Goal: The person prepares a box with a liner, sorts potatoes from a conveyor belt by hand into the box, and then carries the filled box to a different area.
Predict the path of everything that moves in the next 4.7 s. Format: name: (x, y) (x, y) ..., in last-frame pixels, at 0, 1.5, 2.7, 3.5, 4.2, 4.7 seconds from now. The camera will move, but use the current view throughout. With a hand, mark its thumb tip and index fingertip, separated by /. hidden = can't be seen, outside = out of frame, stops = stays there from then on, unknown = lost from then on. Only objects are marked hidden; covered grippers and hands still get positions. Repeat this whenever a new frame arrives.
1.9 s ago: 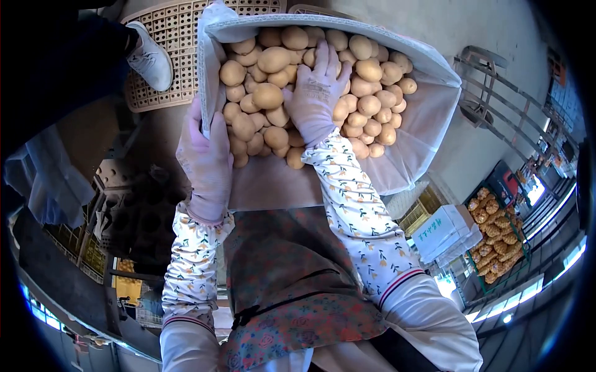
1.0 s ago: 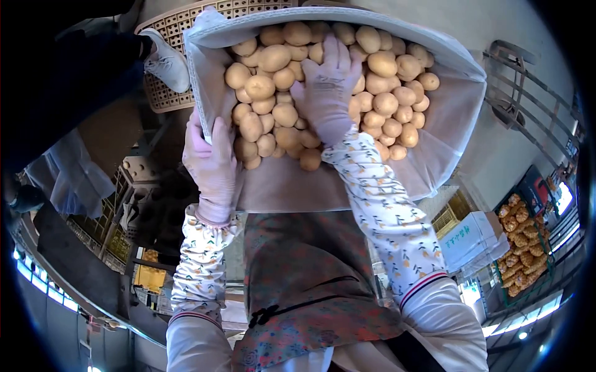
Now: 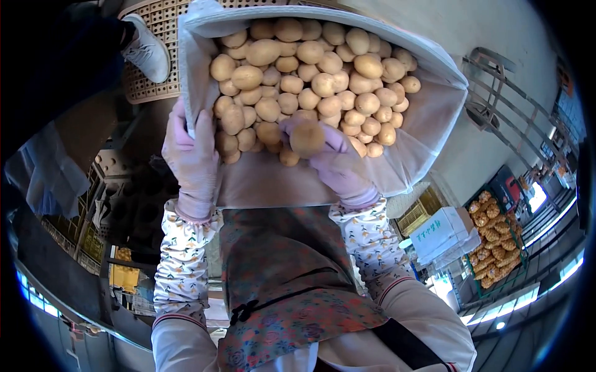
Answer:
white-lined cardboard box of potatoes: (315, 104) (318, 100) (268, 78) (319, 105) stops
yellow potato: (306, 138) (249, 88) (452, 226) hidden hidden hidden
left hand: (203, 111)/(197, 96) (202, 111)/(192, 90) (174, 98)/(152, 91) (350, 236)/(353, 230) (222, 218)/(248, 214) (201, 101)/(153, 69)
right hand: (312, 157)/(293, 120) (237, 94)/(242, 77) (457, 231)/(455, 221) (343, 245)/(364, 215) (267, 228)/(270, 228) (231, 148)/(217, 123)

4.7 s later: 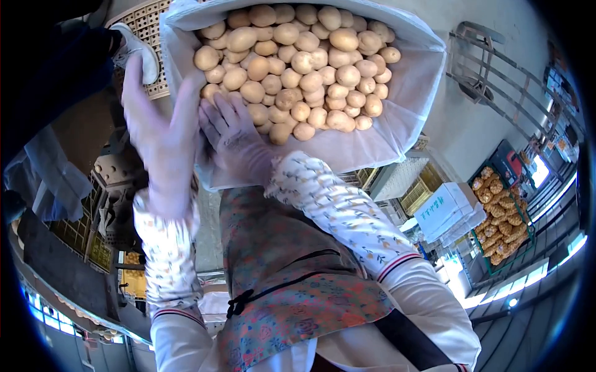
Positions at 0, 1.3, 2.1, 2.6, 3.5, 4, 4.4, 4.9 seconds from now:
yellow potato: hidden (344, 75) (370, 119) (390, 127) (354, 127) hidden hidden hidden
left hand: (184, 82)/(141, 60) (224, 8)/(179, 4) (221, 8)/(180, 7) (219, 9)/(180, 7) (220, 7)/(180, 6) (219, 6)/(178, 4) (217, 9)/(177, 6) (209, 8)/(172, 8)
right hand: (219, 130)/(204, 107) (335, 80)/(352, 61) (371, 145)/(374, 89) (389, 136)/(378, 93) (358, 118)/(356, 110) (285, 137)/(282, 118) (329, 144)/(330, 135) (322, 88)/(333, 60)

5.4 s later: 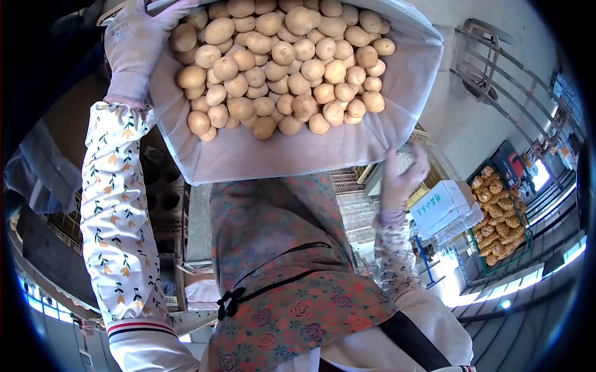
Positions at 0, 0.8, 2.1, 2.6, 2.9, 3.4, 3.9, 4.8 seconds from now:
white-lined cardboard box of potatoes: (291, 82) (286, 77) (256, 79) (260, 86) (262, 84) (256, 82) (265, 77) (265, 78)
left hand: (181, 6)/(150, 4) (203, 159)/(210, 176) (144, 102)/(143, 111) (247, 195)/(233, 193) (250, 186)/(238, 193) (241, 200)/(246, 204) (270, 187)/(274, 196) (162, 85)/(126, 77)
right hand: (388, 149)/(403, 141) (371, 137)/(366, 136) (374, 137)/(376, 125) (340, 160)/(341, 158) (336, 164)/(332, 170) (350, 172)/(340, 172) (360, 147)/(351, 149) (328, 161)/(338, 154)

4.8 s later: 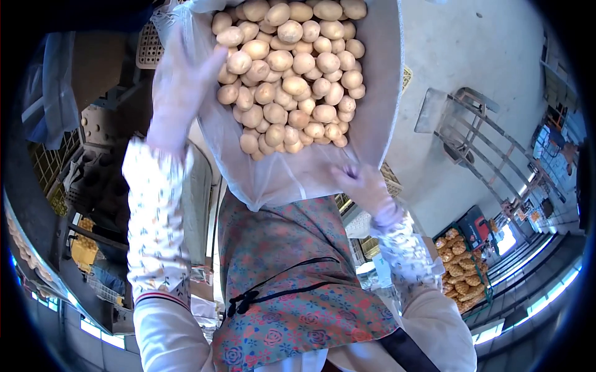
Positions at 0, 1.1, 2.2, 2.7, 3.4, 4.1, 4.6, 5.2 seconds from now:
white-lined cardboard box of potatoes: (293, 91) (293, 88) (300, 100) (302, 106) (301, 96) (304, 94) (302, 95) (299, 92)
left hand: (221, 55)/(194, 31) (196, 10)/(189, 0) (211, 29)/(201, 18) (201, 28)/(188, 17) (197, 29)/(186, 21) (201, 29)/(191, 21) stops
right hand: (329, 176)/(336, 174) (378, 5)/(383, 11) (369, 18)/(384, 20) (370, 15)/(381, 13) (239, 129)/(235, 108) (257, 102)/(247, 80) (225, 63)/(232, 46) (280, 60)/(276, 50)

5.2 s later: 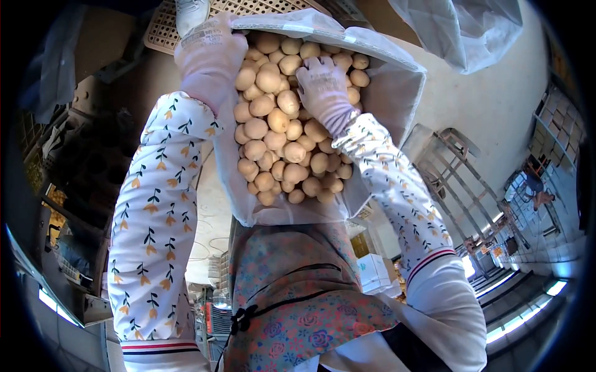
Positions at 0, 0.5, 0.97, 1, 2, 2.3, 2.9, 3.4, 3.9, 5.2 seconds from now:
white-lined cardboard box of potatoes: (307, 119) (310, 120) (307, 120) (307, 120) (296, 118) (291, 120) (308, 124) stops
yellow potato: hidden hidden hidden hidden (372, 190) (377, 222) (308, 243) (149, 277) hidden hidden
left hand: (237, 32)/(230, 20) (232, 31)/(221, 20) (235, 29)/(219, 23) (234, 29)/(220, 22) (228, 26)/(213, 16) (229, 22)/(213, 13) (244, 137)/(219, 106) (153, 271)/(144, 268) (231, 142)/(184, 108) (276, 26)/(242, 16)
right hand: (302, 88)/(301, 77) (309, 92)/(302, 79) (307, 91)/(310, 84) (309, 96)/(313, 89) (352, 208)/(364, 166) (392, 218)/(373, 198) (311, 235)/(302, 223) (207, 277)/(192, 259) (276, 125)/(288, 96) (247, 65)/(258, 53)

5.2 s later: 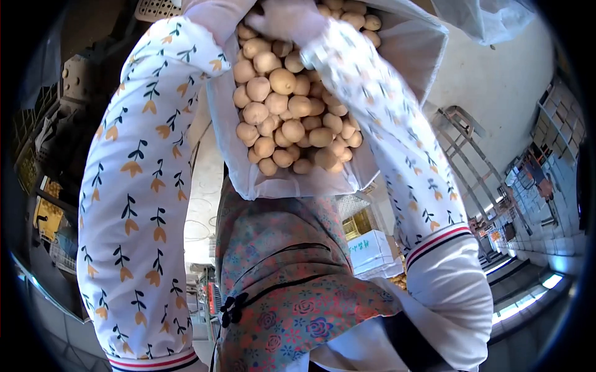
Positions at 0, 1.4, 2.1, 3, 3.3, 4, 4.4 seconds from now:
white-lined cardboard box of potatoes: (312, 91) (311, 97) (316, 86) (321, 82) (321, 82) (321, 82) (314, 90)
yellow potato: hidden hidden hidden (257, 184) (178, 235) hidden hidden
left hand: outside outside outside (227, 174)/(221, 147) (187, 239)/(168, 223) (150, 125)/(137, 106) outside
right hand: (248, 19)/(260, 8) (317, 25)/outside (276, 151)/(279, 135) (257, 202)/(253, 160) (209, 236)/(189, 217) (239, 200)/(245, 171) (291, 47)/(314, 26)

